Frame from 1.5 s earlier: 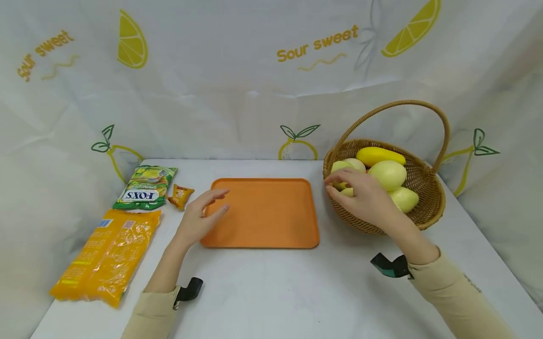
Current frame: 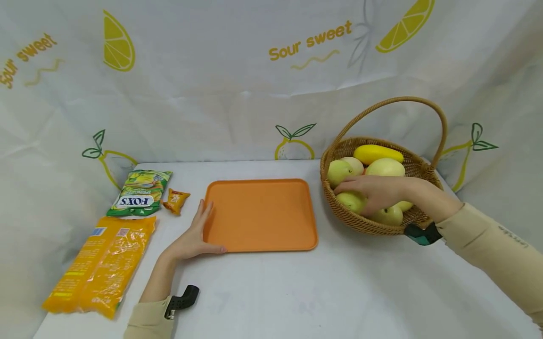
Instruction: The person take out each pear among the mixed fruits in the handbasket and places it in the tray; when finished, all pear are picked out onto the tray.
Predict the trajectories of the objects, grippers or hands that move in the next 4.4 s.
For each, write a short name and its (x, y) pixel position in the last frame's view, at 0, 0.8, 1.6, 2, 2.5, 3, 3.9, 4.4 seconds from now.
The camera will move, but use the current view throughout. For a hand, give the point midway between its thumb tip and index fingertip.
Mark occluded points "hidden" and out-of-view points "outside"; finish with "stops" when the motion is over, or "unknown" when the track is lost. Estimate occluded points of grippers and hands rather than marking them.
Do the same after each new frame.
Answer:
yellow-green pear: (351, 201) (354, 197) (355, 189) (351, 184) (329, 181) (295, 190) (257, 195) (244, 194)
right hand: (352, 205) (357, 201) (359, 186) (357, 179) (333, 176) (299, 184) (262, 190) (247, 188)

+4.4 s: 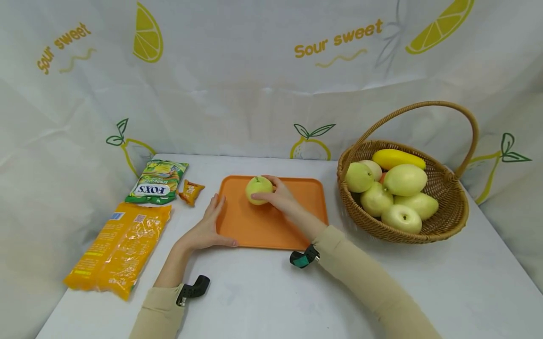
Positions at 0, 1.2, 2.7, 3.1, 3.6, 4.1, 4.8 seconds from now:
yellow-green pear: (260, 190) (240, 184) stops
right hand: (262, 185) (244, 179) (252, 186) (264, 191) (278, 201) (291, 211) (329, 207)

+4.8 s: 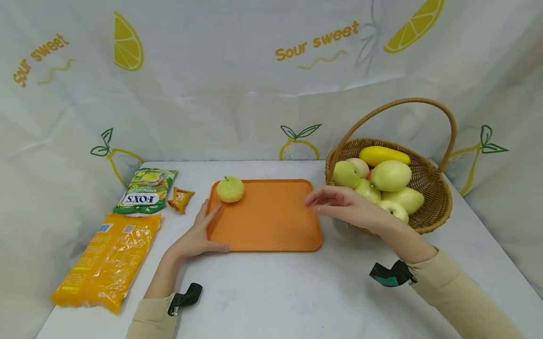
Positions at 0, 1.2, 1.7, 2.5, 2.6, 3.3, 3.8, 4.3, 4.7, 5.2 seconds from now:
yellow-green pear: (346, 174) (346, 174) (346, 176) (346, 176) (346, 175) (352, 173) (359, 175) (362, 181) (359, 184) (341, 187)
right hand: (317, 207) (353, 171) (351, 174) (348, 178) (349, 179) (354, 176) (361, 178) (366, 181) (365, 180) (345, 182)

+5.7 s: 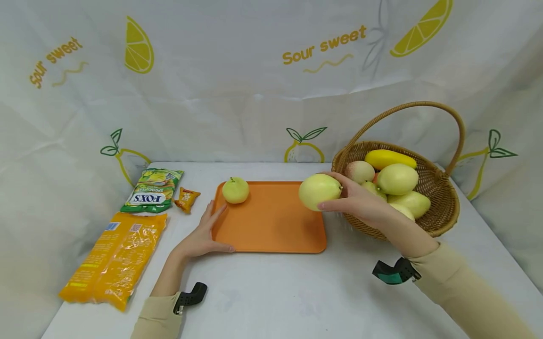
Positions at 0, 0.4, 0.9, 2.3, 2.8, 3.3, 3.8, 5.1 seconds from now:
yellow-green pear: (320, 192) (301, 197) (288, 199) (271, 192) stops
right hand: (326, 189) (307, 195) (295, 196) (277, 189) (276, 188) (276, 186) (276, 188) (287, 192)

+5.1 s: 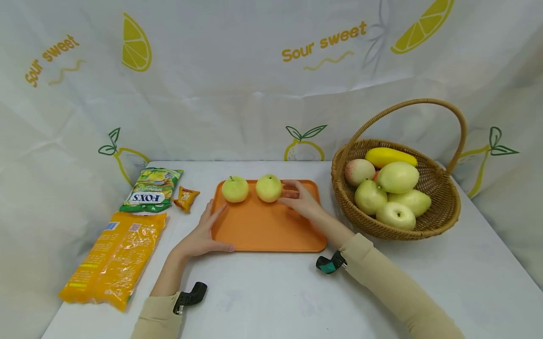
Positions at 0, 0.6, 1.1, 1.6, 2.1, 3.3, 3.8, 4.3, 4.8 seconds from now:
right hand: (287, 191) (291, 204) (301, 209) (323, 209) (360, 192) (391, 178) stops

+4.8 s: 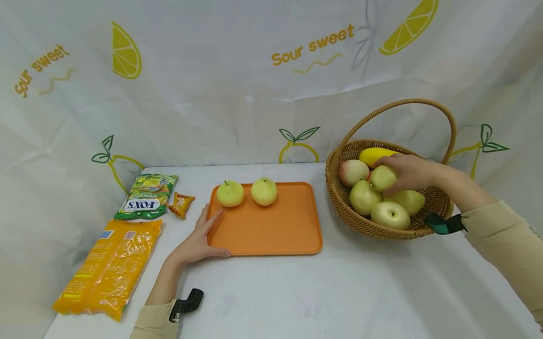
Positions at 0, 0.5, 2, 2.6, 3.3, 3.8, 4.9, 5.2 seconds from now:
yellow-green pear: (386, 177) (386, 177) (341, 190) (312, 198) (294, 206) (291, 200) (296, 190) (297, 190)
right hand: (384, 182) (382, 178) (346, 176) (315, 187) (297, 203) (295, 198) (302, 187) (303, 188)

